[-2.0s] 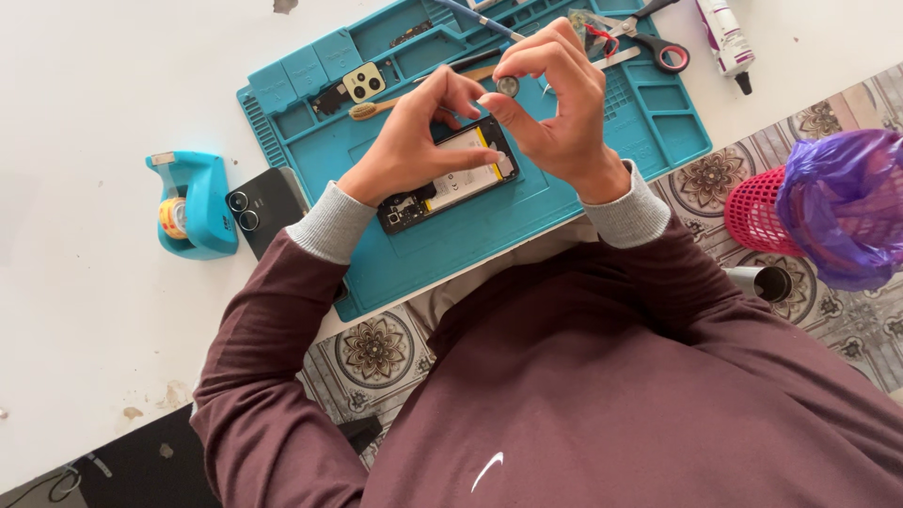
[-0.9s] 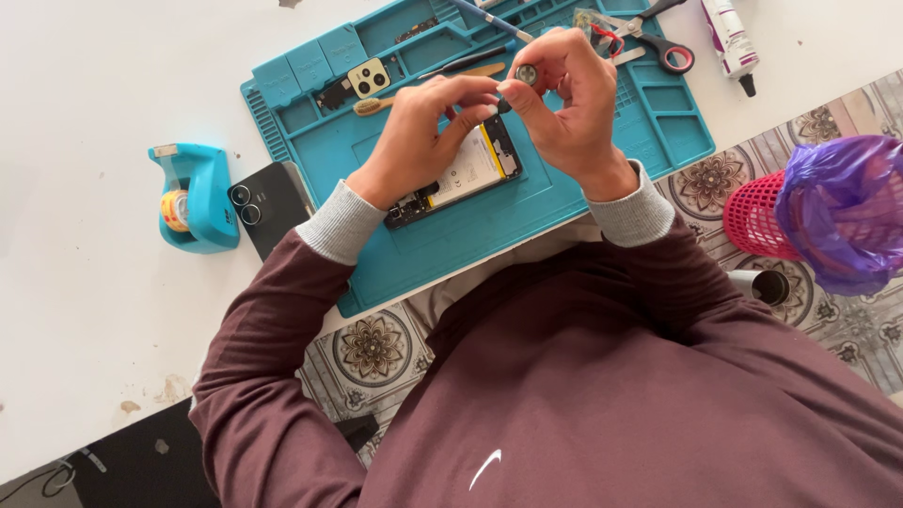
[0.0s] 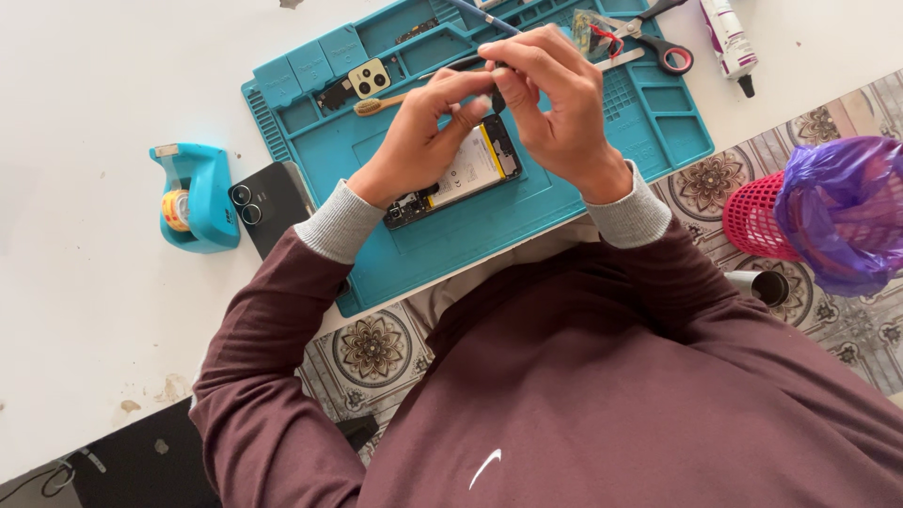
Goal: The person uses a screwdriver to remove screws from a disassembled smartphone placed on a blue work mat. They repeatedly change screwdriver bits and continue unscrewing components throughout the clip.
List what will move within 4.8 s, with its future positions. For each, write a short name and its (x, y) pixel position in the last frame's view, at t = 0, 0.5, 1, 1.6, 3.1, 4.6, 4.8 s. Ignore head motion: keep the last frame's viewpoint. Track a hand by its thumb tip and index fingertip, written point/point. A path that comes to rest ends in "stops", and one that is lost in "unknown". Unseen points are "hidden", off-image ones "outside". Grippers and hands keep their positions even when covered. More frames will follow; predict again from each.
dark precision screwdriver: (498, 93) (506, 83) (508, 83) (515, 84) (494, 83) (520, 75) (535, 99)
left hand: (486, 104)/(499, 72) (463, 90)/(494, 88) (459, 78)/(493, 69) (478, 104)/(473, 94) (507, 176)/(499, 91) (513, 165)/(470, 117) (518, 195)/(494, 100)
right hand: (493, 73)/(487, 54) (482, 91)/(503, 73) (481, 95)/(508, 71) (504, 82)/(526, 59) (479, 85)/(503, 77) (511, 71)/(531, 57) (537, 82)/(554, 65)

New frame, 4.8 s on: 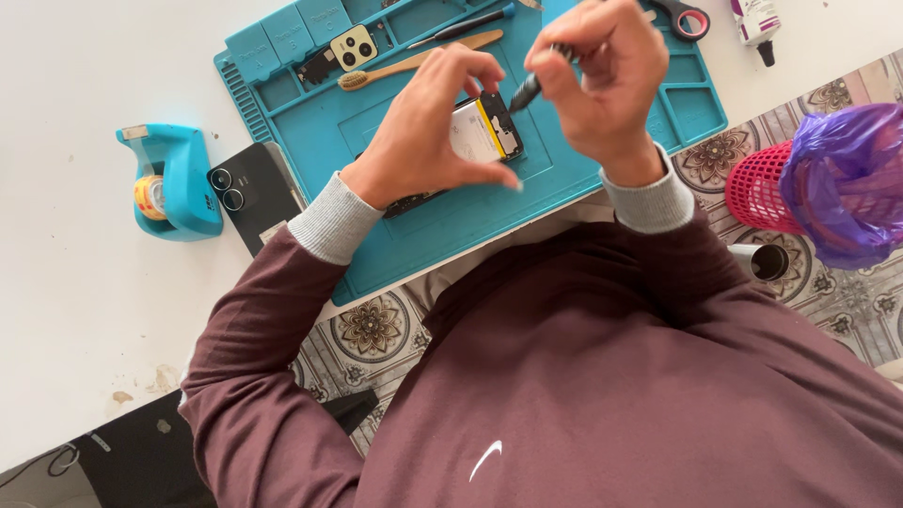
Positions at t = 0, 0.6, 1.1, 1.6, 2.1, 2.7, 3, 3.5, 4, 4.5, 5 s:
dark precision screwdriver: (538, 80) (550, 100) (543, 105) (543, 138) (517, 131) (520, 127) (531, 131) (525, 143) (527, 135) (554, 115) (547, 106)
left hand: (517, 182)/(492, 80) (509, 189)/(505, 108) (509, 189)/(502, 117) (515, 198)/(523, 126) (509, 187)/(523, 114) (504, 193)/(523, 114) (516, 186)/(510, 135) (516, 179)/(511, 138) (483, 99)/(467, 127) (483, 98)/(471, 96) (466, 91)/(466, 91)
right hand: (540, 62)/(558, 42) (549, 76)/(571, 60) (533, 88)/(557, 68) (511, 141)/(549, 125) (520, 108)/(523, 98) (521, 116)/(525, 107) (535, 98)/(546, 95) (533, 112)/(544, 106) (531, 111)/(543, 101) (554, 81)/(570, 69) (553, 73)/(569, 58)

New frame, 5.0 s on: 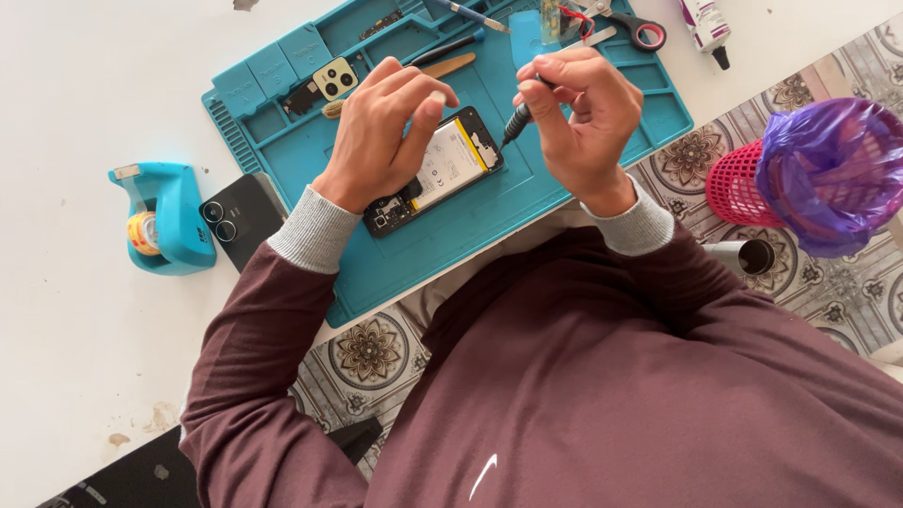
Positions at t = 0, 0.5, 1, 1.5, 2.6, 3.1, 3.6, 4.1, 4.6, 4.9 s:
dark precision screwdriver: (523, 113) (512, 75) (514, 82) (530, 113) hidden hidden (495, 149) (495, 140) (495, 130) (493, 121)
left hand: (447, 105)/(447, 106) (461, 116)/(452, 103) (479, 140)/(470, 122) (440, 100)/(430, 96) (490, 149)/(501, 114) (495, 180)/(494, 159) (500, 173)/(513, 137) (507, 195)/(493, 139) (505, 158)/(505, 114) (500, 148)/(499, 104)
right hand: (526, 82)/(540, 67) (528, 54)/(551, 39) (522, 51)/(544, 43) (543, 80)/(562, 76) (496, 134)/(516, 118) (485, 150)/(494, 145) (492, 127)/(501, 124) (491, 132)/(502, 128) (495, 100)/(513, 103) (493, 93)/(513, 97)

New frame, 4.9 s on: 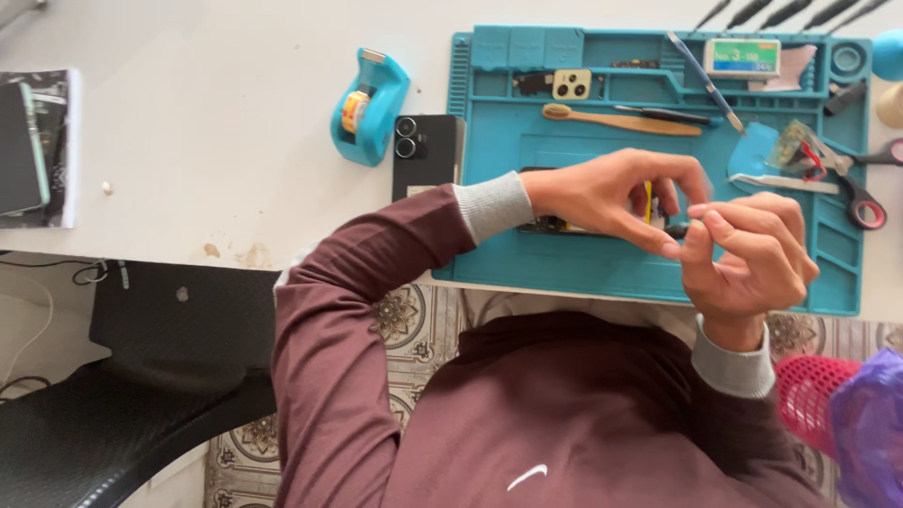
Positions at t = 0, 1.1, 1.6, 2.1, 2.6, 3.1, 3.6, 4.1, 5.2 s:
dark precision screwdriver: (680, 229) (678, 229) (702, 233) (728, 238) (719, 240) (724, 236) (723, 245) (730, 248) (710, 222)
left hand: (669, 252)/(687, 216) (666, 256)/(679, 218) (671, 253)/(647, 220) (654, 187)/(620, 178) (661, 160)/(638, 171) (664, 216)/(673, 196) (672, 230)/(692, 230) (687, 194)/(687, 216) (677, 179)/(648, 203)
right hand: (697, 208)/(712, 221) (690, 221)/(708, 220) (695, 228)/(712, 216) (696, 234)/(737, 222) (707, 231)/(742, 225) (697, 234)/(728, 227) (692, 233)/(715, 237) (703, 234)/(725, 248) (689, 224)/(715, 204)

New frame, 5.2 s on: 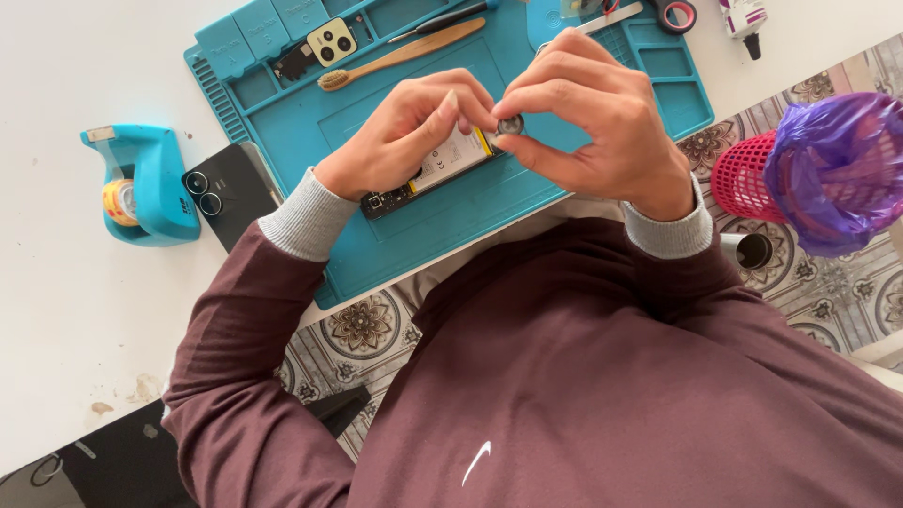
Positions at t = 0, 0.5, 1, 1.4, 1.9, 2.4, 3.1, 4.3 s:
dark precision screwdriver: (508, 126) (512, 125) (544, 112) hidden hidden hidden hidden hidden
left hand: (452, 102)/(456, 131) (433, 72)/(442, 102) (466, 122)/(473, 104) (434, 90)/(449, 61) (451, 77)/(446, 50) (466, 87)/(454, 56) (468, 98)/(456, 61) (441, 43)/(437, 34)
right hand: (495, 135)/(499, 108) (505, 145)/(501, 105) (538, 88)/(555, 74) (498, 160)/(496, 148) (505, 144)/(501, 136) (504, 145)/(494, 134) (507, 146)/(500, 142) (517, 117)/(524, 113)

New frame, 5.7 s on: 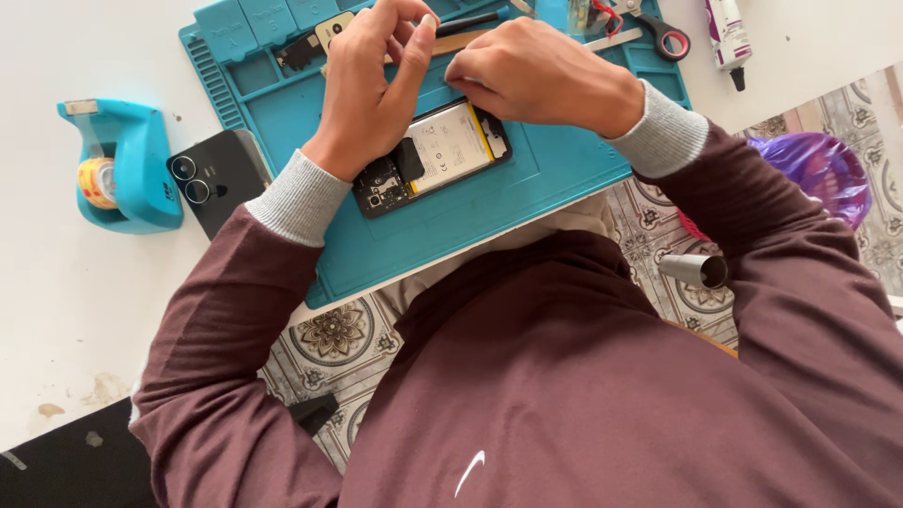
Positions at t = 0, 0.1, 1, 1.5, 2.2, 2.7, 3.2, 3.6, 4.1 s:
dark precision screwdriver: hidden hidden (537, 102) (510, 100) (503, 100) (499, 96) (507, 83) (509, 80) (522, 69)
left hand: (430, 29)/(427, 22) (430, 30)/(428, 24) (456, 63)/(447, 61) (456, 66)/(447, 65) (454, 67)/(448, 69) (496, 134)/(498, 103) (500, 142)/(475, 95) (493, 142)/(468, 100) (439, 48)/(439, 68)
right hand: (459, 90)/(455, 76) (464, 75)/(460, 63) (517, 75)/(534, 93) (483, 74)/(525, 87) (485, 112)/(481, 78) (479, 107)/(498, 87) (480, 106)/(507, 66) (482, 107)/(510, 66) (516, 65)/(538, 34)

